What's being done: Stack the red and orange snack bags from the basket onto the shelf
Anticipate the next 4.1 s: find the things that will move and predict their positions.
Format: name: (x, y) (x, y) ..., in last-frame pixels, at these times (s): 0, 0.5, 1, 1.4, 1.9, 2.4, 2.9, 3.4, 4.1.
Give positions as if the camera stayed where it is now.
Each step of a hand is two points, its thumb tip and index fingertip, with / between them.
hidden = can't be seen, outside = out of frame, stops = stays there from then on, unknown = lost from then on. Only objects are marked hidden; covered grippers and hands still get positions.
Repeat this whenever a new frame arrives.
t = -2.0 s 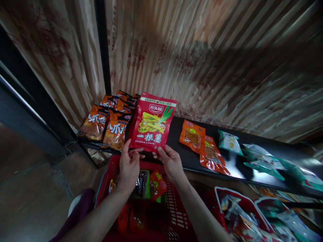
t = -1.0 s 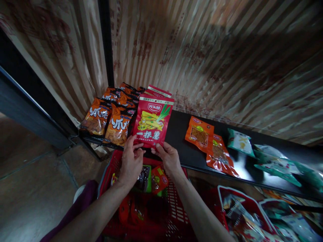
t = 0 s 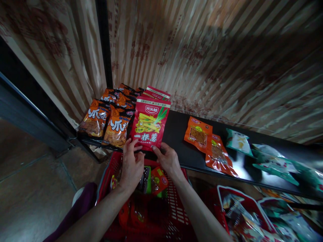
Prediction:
left hand: (140, 152)/(140, 140) (144, 157)/(145, 144) (147, 162)/(151, 147) (147, 161)/(149, 145) (150, 165)/(152, 144) (150, 166)/(152, 144) (149, 166)/(151, 144) (149, 162)/(150, 140) (149, 159)/(150, 140)
right hand: (154, 146)/(155, 149) (155, 148)/(160, 138) (154, 148)/(160, 138) (154, 148)/(160, 138) (161, 146)/(165, 133) (157, 133)/(161, 124) (154, 131)/(160, 121) (155, 131)/(161, 122) (143, 116)/(145, 106)

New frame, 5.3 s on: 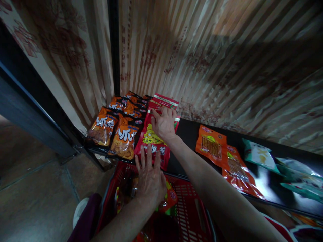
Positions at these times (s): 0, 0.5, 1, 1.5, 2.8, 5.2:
left hand: (158, 173)/(159, 152) (158, 172)/(157, 149) (159, 173)/(157, 150) (159, 172)/(156, 150) (161, 178)/(162, 155) (169, 192)/(171, 170)
right hand: (154, 118)/(152, 110) (155, 116)/(151, 112) (163, 125)/(164, 113) (167, 138)/(173, 126) (176, 167)/(177, 152) unknown

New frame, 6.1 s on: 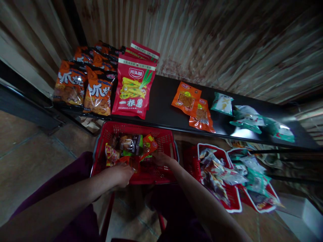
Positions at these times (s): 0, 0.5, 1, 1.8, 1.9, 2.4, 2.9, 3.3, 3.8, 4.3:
orange spicy strip packet: (186, 99) (186, 99) (185, 97) (186, 139) (181, 141) (180, 135) (185, 129) (182, 124) (181, 128) (161, 136)
left hand: (129, 179)/(137, 172) (131, 164)/(143, 156) (146, 168)/(156, 157) (153, 130)/(157, 130) (151, 129)/(158, 127) (153, 134)/(158, 134) (166, 144)/(168, 142) (162, 140)/(164, 132) (157, 129)/(165, 126) (159, 137)/(160, 133)
right hand: (152, 159)/(149, 158) (148, 148)/(140, 144) (184, 108)/(180, 107) (228, 132)/(220, 138) (222, 132)/(216, 138) (218, 133)/(215, 137) (221, 145)/(217, 143) (214, 137)/(212, 136) (203, 149)/(200, 142) (170, 163)/(162, 155)

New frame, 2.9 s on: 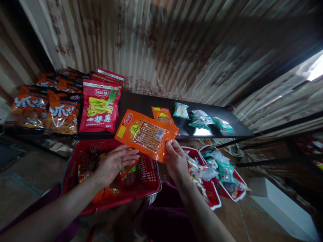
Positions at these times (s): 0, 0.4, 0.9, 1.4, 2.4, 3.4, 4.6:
orange spicy strip packet: (146, 135) (145, 131) (143, 134) (129, 145) (129, 152) (133, 145) (133, 122)
left hand: (128, 151)/(130, 148) (124, 148)/(127, 140) (118, 139)/(128, 135) (125, 146)/(127, 142) (115, 136)/(116, 133) (123, 143)/(125, 141) (128, 144)/(129, 140)
right hand: (166, 143)/(166, 141) (163, 137)/(163, 137) (157, 149)/(152, 143) (134, 168)/(126, 162) (138, 141)/(135, 140) (145, 135)/(146, 136) (144, 141)/(143, 134)

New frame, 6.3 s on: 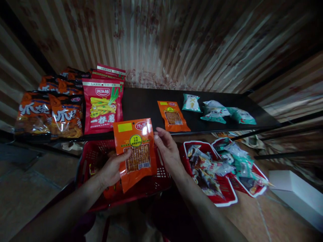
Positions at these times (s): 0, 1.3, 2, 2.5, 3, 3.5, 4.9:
orange spicy strip packet: (135, 153) (130, 144) (135, 130) (136, 132) (147, 136) (138, 133) (138, 131)
left hand: (133, 149)/(138, 146) (115, 134)/(119, 128) (133, 148)/(135, 137) (138, 156)/(140, 140) (132, 153)/(133, 142) (131, 146)/(130, 146) (134, 148)/(129, 135)
right hand: (156, 137)/(156, 131) (150, 150)/(146, 144) (152, 142)/(149, 140) (138, 152)/(143, 126) (152, 137)/(149, 135) (148, 139)/(146, 138) (147, 138)/(147, 139)

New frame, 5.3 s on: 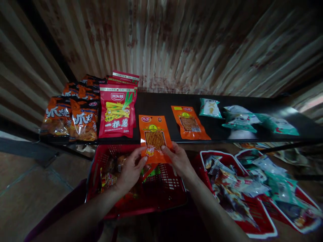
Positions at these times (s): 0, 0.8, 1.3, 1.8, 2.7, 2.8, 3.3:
orange spicy strip packet: (155, 139) (160, 102) (149, 96) (148, 97) (148, 97) stops
left hand: (148, 157)/(147, 148) (151, 119)/(150, 110) unknown
right hand: (162, 147)/(161, 146) (164, 114)/(164, 111) (155, 106)/(153, 101) (154, 104)/(153, 102) (156, 104)/(159, 99) (159, 105)/(162, 98) (187, 126)/(198, 115)

